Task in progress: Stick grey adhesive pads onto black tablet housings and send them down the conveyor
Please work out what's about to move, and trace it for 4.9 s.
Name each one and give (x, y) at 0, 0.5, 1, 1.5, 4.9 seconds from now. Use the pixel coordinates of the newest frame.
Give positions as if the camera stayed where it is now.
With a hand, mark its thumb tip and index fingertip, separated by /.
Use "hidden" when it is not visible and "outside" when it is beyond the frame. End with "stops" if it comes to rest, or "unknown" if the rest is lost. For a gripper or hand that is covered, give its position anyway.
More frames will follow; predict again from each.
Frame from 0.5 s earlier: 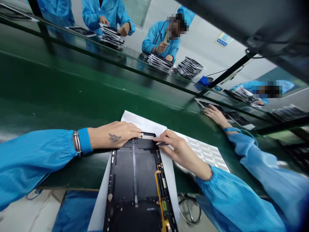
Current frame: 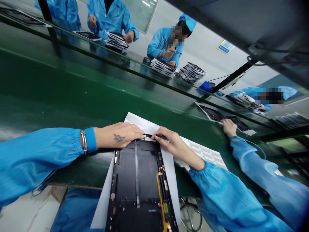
black tablet housing on white liner: (140, 188) (140, 188) (136, 183) (124, 146) (99, 66)
black tweezers: (162, 137) (156, 136) (168, 133) (167, 124) hidden
left hand: (132, 138)/(143, 140) (134, 138)/(144, 140) (125, 133)/(145, 135) (144, 120)/(140, 122) unknown
right hand: (155, 136)/(152, 140) (151, 136)/(148, 140) (163, 131)/(156, 132) (165, 123)/(160, 122) (177, 99)/(180, 97)

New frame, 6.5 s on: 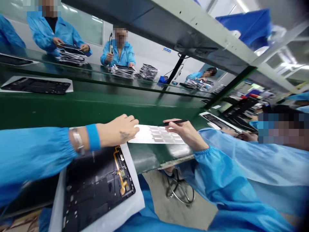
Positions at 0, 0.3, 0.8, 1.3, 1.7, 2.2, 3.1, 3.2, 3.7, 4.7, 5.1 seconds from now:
black tablet housing on white liner: (97, 187) (97, 187) (97, 187) (97, 187) (97, 187) (106, 173) (114, 180) (115, 180) (115, 181) (114, 182) (111, 181)
black tweezers: (175, 122) (173, 130) (166, 130) (165, 130) (171, 127) (159, 120) (118, 121) stops
grey adhesive pad: hidden hidden hidden hidden (157, 132) (139, 125) (100, 132) (100, 132) (99, 132) (100, 131) (103, 131)
left hand: (135, 138)/(136, 136) (156, 153)/(160, 143) (154, 153)/(158, 146) (154, 153)/(159, 146) (153, 153)/(159, 146) (95, 129)/(94, 132) (94, 140)/(100, 140) (94, 140)/(100, 140) (94, 140)/(100, 140) (92, 139)/(101, 140) (91, 138)/(103, 137)
right hand: (169, 121)/(165, 123) (170, 129)/(166, 132) (162, 129)/(161, 135) (161, 128)/(161, 137) (168, 123)/(166, 129) (156, 116)/(155, 121) (112, 120)/(115, 127) stops

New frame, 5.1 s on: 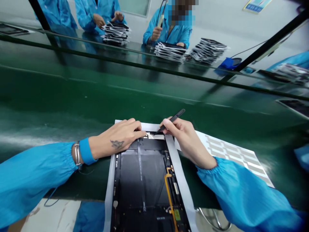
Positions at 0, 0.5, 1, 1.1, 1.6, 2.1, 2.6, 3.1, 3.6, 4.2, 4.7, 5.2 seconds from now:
black tablet housing on white liner: (147, 184) (144, 186) (145, 186) (145, 186) (145, 186) (144, 186) (143, 185) (143, 188) (145, 191) (149, 192) stops
black tweezers: (171, 121) (177, 121) (167, 130) (166, 130) (167, 131) (184, 126) (183, 126) (185, 122) (154, 134) (167, 134) (175, 147) (166, 134)
left hand: (134, 134)/(145, 135) (134, 133)/(144, 134) (133, 134)/(144, 135) (132, 133)/(144, 134) (135, 132)/(143, 135) (137, 134)/(151, 134) (137, 135)/(151, 136) (142, 133)/(161, 136) (134, 136)/(146, 137) stops
right hand: (161, 119)/(161, 129) (166, 120)/(164, 129) (156, 130)/(152, 132) (156, 130)/(152, 132) (158, 131)/(153, 135) (175, 123)/(171, 130) (173, 123)/(170, 132) (181, 118)/(173, 123) (152, 135)/(150, 139) (167, 135)/(163, 139) (168, 143)/(159, 144) (160, 134)/(159, 139)

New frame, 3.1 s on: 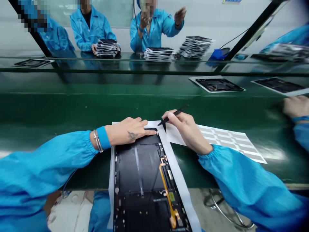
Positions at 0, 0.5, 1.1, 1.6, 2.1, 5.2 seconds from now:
black tablet housing on white liner: (144, 179) (145, 182) (147, 182) (146, 181) (146, 181) (95, 82)
black tweezers: (171, 116) (149, 131) (160, 129) (167, 139) (159, 129) hidden
left hand: (138, 131)/(155, 132) (132, 135)/(143, 135) stops
right hand: (167, 113)/(163, 119) (147, 132)/(146, 136) (161, 130)/(158, 134) (161, 137)/(154, 139) (154, 130)/(153, 135) (162, 124)/(160, 129)

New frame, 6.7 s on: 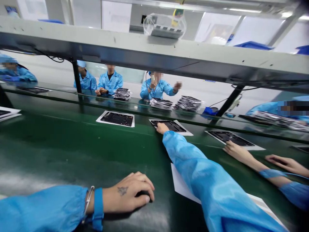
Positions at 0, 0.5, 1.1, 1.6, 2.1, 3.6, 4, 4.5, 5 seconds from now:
black tablet housing on white liner: (170, 126) (148, 152) (139, 217) (130, 225) (130, 225) outside outside outside outside
black tweezers: hidden (169, 174) (303, 206) (258, 192) (248, 196) (300, 195) (173, 160) (165, 159) (164, 159)
grey adhesive pad: hidden hidden hidden hidden hidden (249, 192) (161, 177) (154, 172) (152, 173)
left hand: (146, 198)/(153, 202) (137, 166)/(145, 158) outside (221, 225)/(226, 206) (220, 229)/(223, 211) (164, 162)/(164, 160) (140, 168)/(143, 170) (135, 173)/(144, 176) (136, 174)/(144, 177)
right hand: (154, 128)/(156, 126) (165, 173)/(168, 180) outside/(262, 193) (258, 189)/(243, 188) (237, 189)/(229, 194) (275, 183)/(260, 183) (168, 157)/(166, 163) (158, 156)/(161, 166) (157, 156)/(161, 167)

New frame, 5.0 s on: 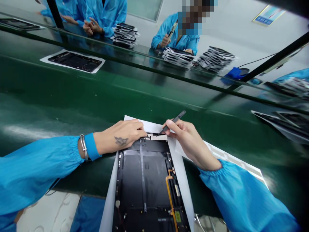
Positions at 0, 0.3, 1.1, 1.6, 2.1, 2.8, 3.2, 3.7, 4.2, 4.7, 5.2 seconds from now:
black tablet housing on white liner: (147, 184) (147, 183) (146, 184) (146, 183) (145, 184) (144, 184) (143, 182) (143, 184) (142, 183) (141, 182) (145, 180)
black tweezers: (172, 123) (172, 123) (173, 122) (177, 127) (169, 135) (170, 135) (182, 128) (185, 128) (184, 128) (185, 124) (180, 128)
left hand: (136, 136)/(144, 138) (136, 135)/(144, 138) (135, 134)/(147, 137) (136, 134)/(146, 137) (135, 135)/(145, 136) (136, 134)/(145, 136) (138, 136)/(146, 136) (139, 138)/(151, 137) (140, 138)/(151, 137) (137, 136)/(151, 136) (145, 135)/(151, 134)
right hand: (165, 119)/(166, 130) (165, 119)/(166, 131) (163, 120)/(164, 130) (167, 124)/(164, 131) (159, 134)/(155, 135) (160, 134)/(154, 136) (171, 128)/(166, 133) (176, 126)/(171, 132) (175, 126)/(170, 132) (178, 122)/(173, 128) (172, 126)/(167, 128)

